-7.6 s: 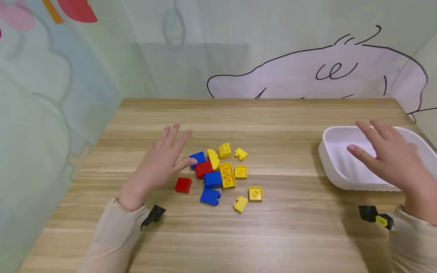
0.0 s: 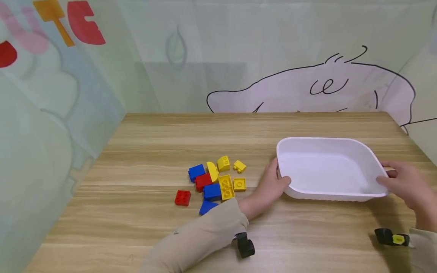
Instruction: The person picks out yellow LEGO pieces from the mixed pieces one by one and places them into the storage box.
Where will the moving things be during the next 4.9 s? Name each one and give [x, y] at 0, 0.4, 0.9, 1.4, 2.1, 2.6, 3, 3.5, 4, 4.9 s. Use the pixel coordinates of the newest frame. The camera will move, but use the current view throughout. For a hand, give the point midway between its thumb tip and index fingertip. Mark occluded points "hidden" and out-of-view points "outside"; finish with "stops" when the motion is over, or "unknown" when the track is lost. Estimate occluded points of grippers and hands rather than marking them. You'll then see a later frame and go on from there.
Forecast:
white plastic storage box: [331, 169] [320, 170] [310, 170] stops
flat square yellow LEGO piece: [255, 204] [255, 204] [255, 204] [255, 204] [255, 204] [255, 204] [255, 204] [255, 204] [259, 208] [260, 214]
left hand: [276, 164] [264, 165] [255, 167] [254, 167] [252, 167] [246, 161] [248, 182] [252, 197] [254, 205] [252, 212]
right hand: [368, 172] [354, 172] [343, 174] stops

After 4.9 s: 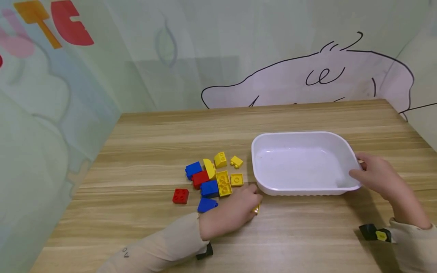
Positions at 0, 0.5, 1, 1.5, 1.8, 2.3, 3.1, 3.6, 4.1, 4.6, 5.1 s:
flat square yellow LEGO piece: [257, 209] [259, 213] [261, 216] [271, 206] [278, 191] [286, 177] [299, 158] [307, 154] [318, 150] [333, 157] [334, 156]
left hand: [250, 207] [252, 211] [254, 214] [265, 204] [271, 191] [279, 177] [288, 156] [296, 152] [306, 146] [321, 150] [322, 153]

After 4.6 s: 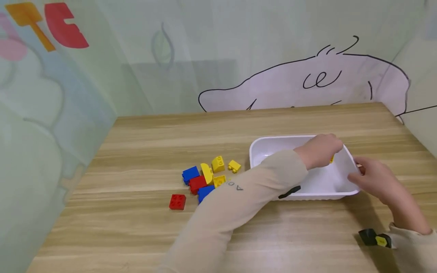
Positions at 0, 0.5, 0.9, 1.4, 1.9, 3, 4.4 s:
flat square yellow LEGO piece: [331, 160] [332, 159] [329, 161] [326, 164] [321, 163] stops

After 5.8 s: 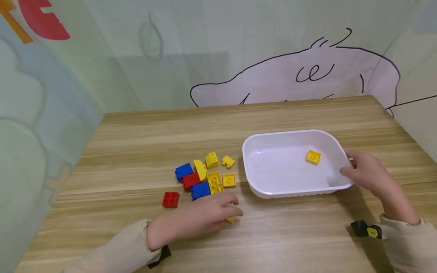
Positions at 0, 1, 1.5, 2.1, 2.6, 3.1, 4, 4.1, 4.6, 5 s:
small yellow LEGO brick: [231, 219] [230, 219] [230, 219] [230, 219] [231, 214] [232, 206] [233, 205] [234, 205] [237, 205] [244, 202]
left hand: [228, 219] [227, 218] [228, 218] [228, 219] [228, 213] [229, 206] [231, 204] [231, 204] [234, 205] [241, 201]

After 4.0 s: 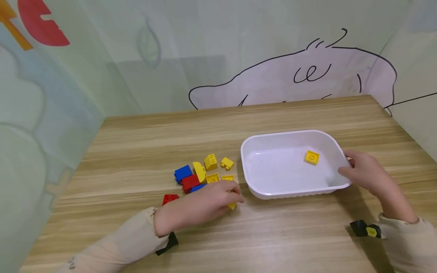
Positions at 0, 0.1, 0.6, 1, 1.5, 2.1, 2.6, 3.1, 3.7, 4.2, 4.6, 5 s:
small yellow LEGO brick: [232, 206] [233, 206] [236, 206] [243, 202] [257, 199] [268, 194] [274, 186] [281, 179] [294, 170] [302, 164] [304, 161] [309, 163]
left hand: [230, 205] [230, 206] [233, 206] [240, 202] [254, 199] [264, 193] [268, 184] [275, 177] [289, 169] [295, 165] [298, 162] [303, 165]

